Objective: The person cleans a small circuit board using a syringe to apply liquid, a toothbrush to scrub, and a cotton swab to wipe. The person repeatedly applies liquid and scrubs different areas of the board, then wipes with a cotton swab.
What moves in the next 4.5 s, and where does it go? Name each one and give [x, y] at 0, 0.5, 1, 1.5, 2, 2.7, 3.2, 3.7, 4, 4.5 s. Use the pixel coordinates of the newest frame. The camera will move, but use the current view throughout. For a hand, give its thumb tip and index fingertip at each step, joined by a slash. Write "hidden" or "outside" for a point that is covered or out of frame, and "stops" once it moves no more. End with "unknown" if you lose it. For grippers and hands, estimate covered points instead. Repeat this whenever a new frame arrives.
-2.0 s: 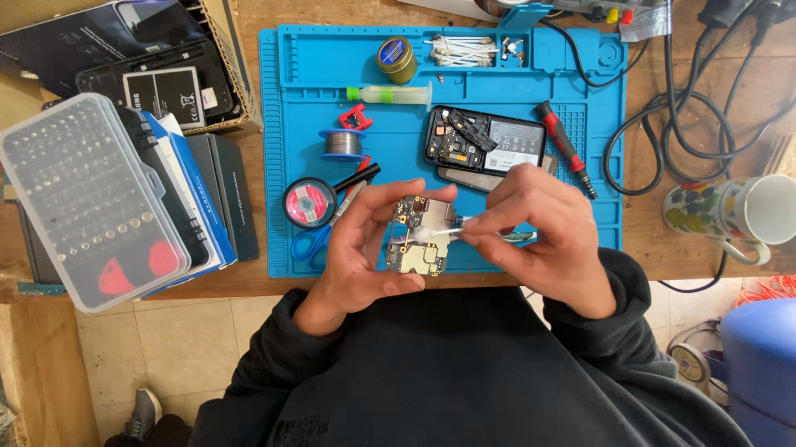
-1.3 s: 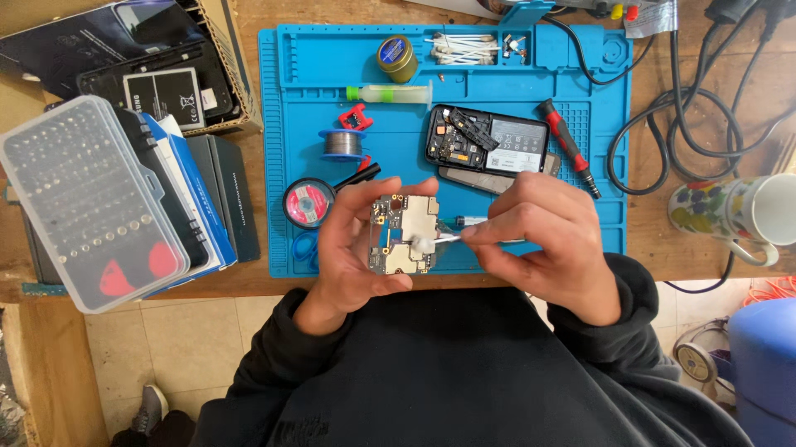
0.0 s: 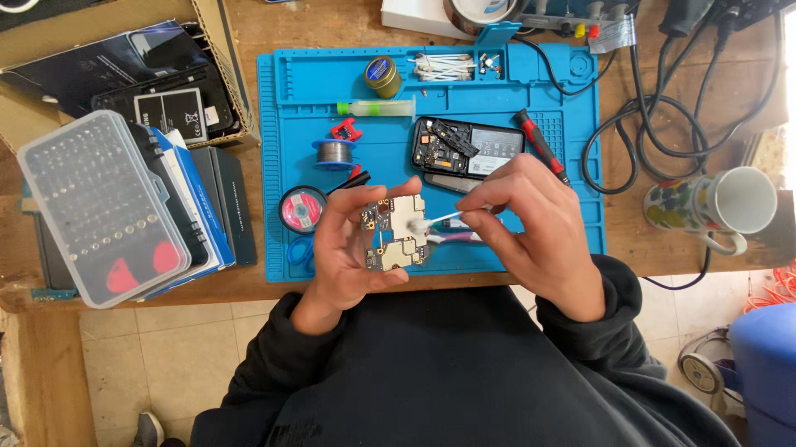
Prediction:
small circuit board: [396, 232] [400, 235] [412, 241] [383, 217] [377, 218] [391, 219] [400, 235] [397, 229] [391, 224] [342, 232]
pink and white toothbrush: [463, 236] [463, 236] [463, 236] [463, 236] [456, 237] [475, 190] [456, 208] [471, 204] [466, 248] [459, 211]
left hand: [403, 277]/[380, 196] [406, 279]/[391, 196] [417, 285]/[407, 202] [390, 260]/[366, 172] [392, 269]/[356, 174] [397, 265]/[371, 179] [415, 286]/[400, 186] [398, 279]/[381, 184] [401, 277]/[383, 178] [336, 287]/[339, 178]
right hand: [464, 211]/[468, 205] [458, 218]/[468, 209] [459, 220]/[465, 213] [459, 226]/[474, 206] [463, 240]/[475, 236] [498, 209]/[491, 191] [485, 226]/[477, 208] [489, 217]/[483, 198] [488, 256]/[476, 242] [475, 227]/[475, 214]

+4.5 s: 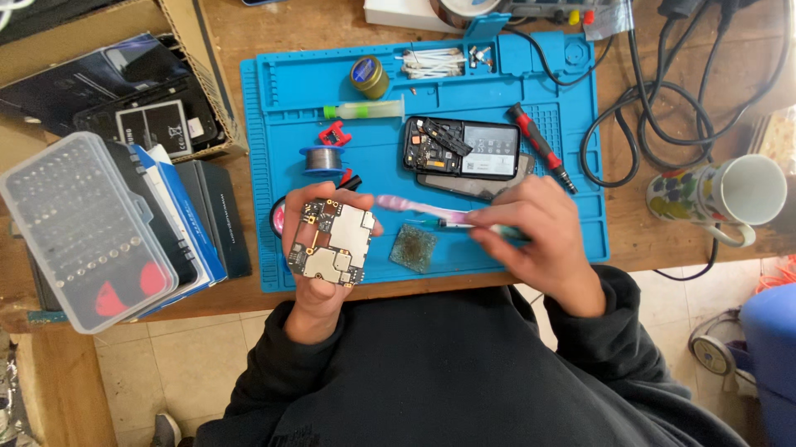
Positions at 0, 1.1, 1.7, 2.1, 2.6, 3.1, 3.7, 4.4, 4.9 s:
small circuit board: [331, 242] [357, 239] [382, 268] [382, 278] [386, 279] [386, 279] [385, 279] [384, 278] [374, 267]
pink and white toothbrush: [450, 215] [427, 217] stops
clear syringe with green needle hub: [463, 223] [482, 204] [457, 218] [451, 224] [448, 226] [444, 227] [447, 229] [459, 223] [491, 232]
left hand: [327, 300]/[326, 186] [323, 267]/[369, 192] [338, 295]/[418, 223] [340, 306]/[424, 232] [340, 307]/[429, 233] [345, 305]/[427, 233] [343, 307]/[426, 232] [341, 304]/[424, 234] [327, 290]/[415, 223]
right hand: [467, 231]/[467, 216] [488, 210]/[498, 202] [478, 215]/[486, 195] [464, 223]/[479, 202] [462, 227]/[477, 205] [457, 229]/[475, 206] [458, 231]/[478, 207] [477, 225]/[497, 198] [520, 228]/[532, 204]

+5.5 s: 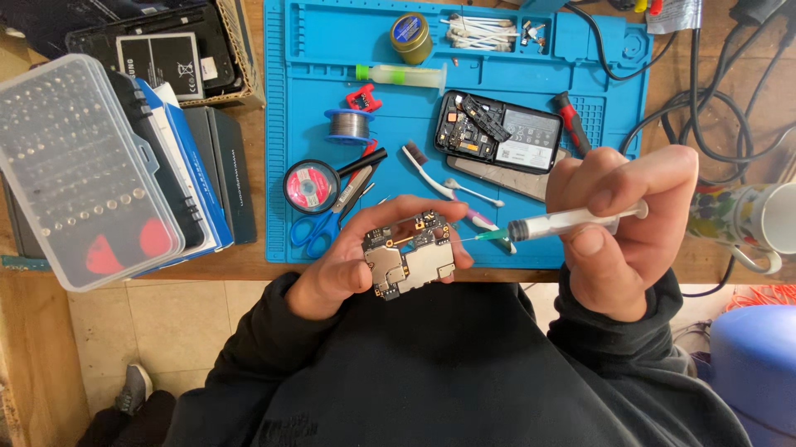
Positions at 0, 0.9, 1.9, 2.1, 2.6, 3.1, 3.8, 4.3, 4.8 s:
small circuit board: [409, 253] [438, 236] [410, 237] [407, 237] [402, 244] [401, 247] [418, 260] [424, 265] [424, 267]
clear syringe with green needle hub: [567, 221] [502, 203] [574, 183] [559, 190] [534, 215] [527, 220] [565, 231] [523, 258] [509, 260]
left hand: [363, 274]/[458, 212] [431, 273]/[450, 188] [372, 258]/[449, 193] [368, 256]/[448, 193] [357, 262]/[442, 200] [338, 289]/[449, 195] [379, 284]/[464, 218] stops
right hand: [585, 230]/[618, 203] [461, 222]/[507, 163] [551, 184]/[590, 155] [545, 190]/[577, 164] [501, 203]/[559, 207] [501, 199]/[548, 218] [591, 245]/[569, 208] [545, 269]/[581, 242] [536, 268]/[567, 240]

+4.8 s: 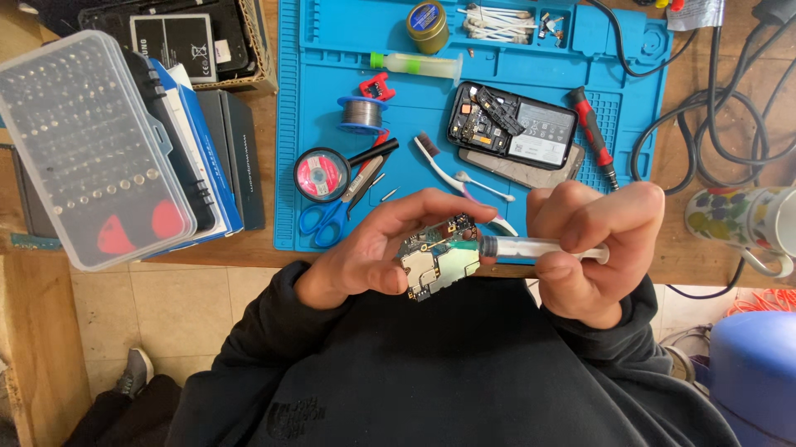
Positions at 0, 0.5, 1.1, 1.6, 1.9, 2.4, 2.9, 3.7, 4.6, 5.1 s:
small circuit board: [439, 257] [387, 220] [428, 201] [427, 205] [426, 207] [436, 220] [434, 220] [415, 216] [424, 222] [439, 230]
pink and white toothbrush: [465, 195] [465, 195] [471, 206] [572, 198] [541, 239] [492, 238] [496, 236] [524, 251] [515, 258] [487, 268]
clear syringe with green needle hub: [535, 250] [512, 215] [472, 255] stops
left hand: [400, 276]/[482, 213] [352, 273]/[419, 157] [434, 269]/[436, 146] [425, 257]/[417, 156] [424, 257]/[416, 155] [433, 273]/[428, 168] [432, 275]/[428, 165] [412, 268]/[408, 164] [418, 277]/[414, 170] [431, 262]/[437, 183]
right hand: [554, 262]/[585, 235] [502, 221]/[532, 222] [477, 212]/[496, 209] [604, 214]/[590, 206] [570, 246]/[544, 230] [508, 246]/[511, 221] [515, 242]/[519, 221] [541, 257]/[544, 235] [533, 264]/[536, 239] [501, 270]/[507, 245]

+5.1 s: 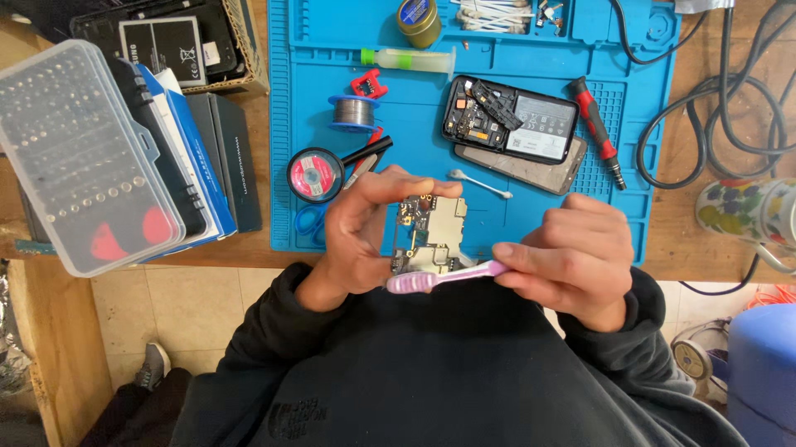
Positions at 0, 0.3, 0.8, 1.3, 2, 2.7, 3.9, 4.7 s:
small circuit board: [429, 233] [429, 234] [425, 232] [408, 221] [392, 205] [393, 198] [390, 207] [395, 205]
pink and white toothbrush: [480, 271] [497, 249] [498, 244] [524, 245] [543, 192] [495, 234] stops
left hand: [421, 266]/[427, 185] [431, 289]/[423, 186] [423, 286]/[419, 181] [404, 275]/[396, 166] [397, 258]/[376, 151] [399, 247]/[376, 144] [392, 260]/[372, 152] [407, 264]/[375, 148]
right hand: [495, 273]/[501, 246] [513, 255]/[520, 233] [514, 250]/[521, 228] [535, 249]/[546, 232] [544, 209]/[564, 186] [492, 183]/[515, 195] [518, 189]/[527, 187] [492, 187]/[508, 189]

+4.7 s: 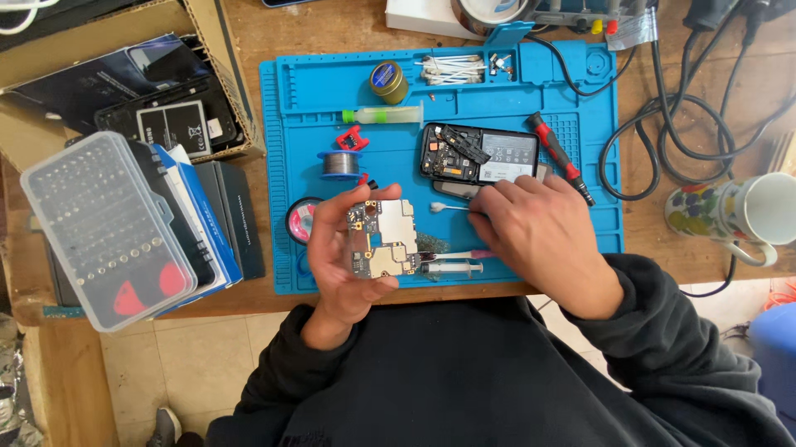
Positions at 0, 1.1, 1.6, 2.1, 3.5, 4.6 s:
small circuit board: [383, 238] [399, 237] [401, 241] [404, 243] [384, 246] [387, 246]
white cotton swab: [461, 209] [419, 253] [419, 270] [416, 261] [452, 239] [448, 252]
left hand: [399, 290]/[361, 190] [428, 285]/[388, 190] [410, 282]/[385, 196] [414, 287]/[386, 198] [393, 293]/[365, 199] [396, 293]/[366, 204]
right hand: [474, 214]/[489, 214] [424, 250]/[426, 249] [435, 259]/[435, 265] [434, 264]/[430, 253] [461, 243]/[465, 225] [449, 249]/[458, 246]

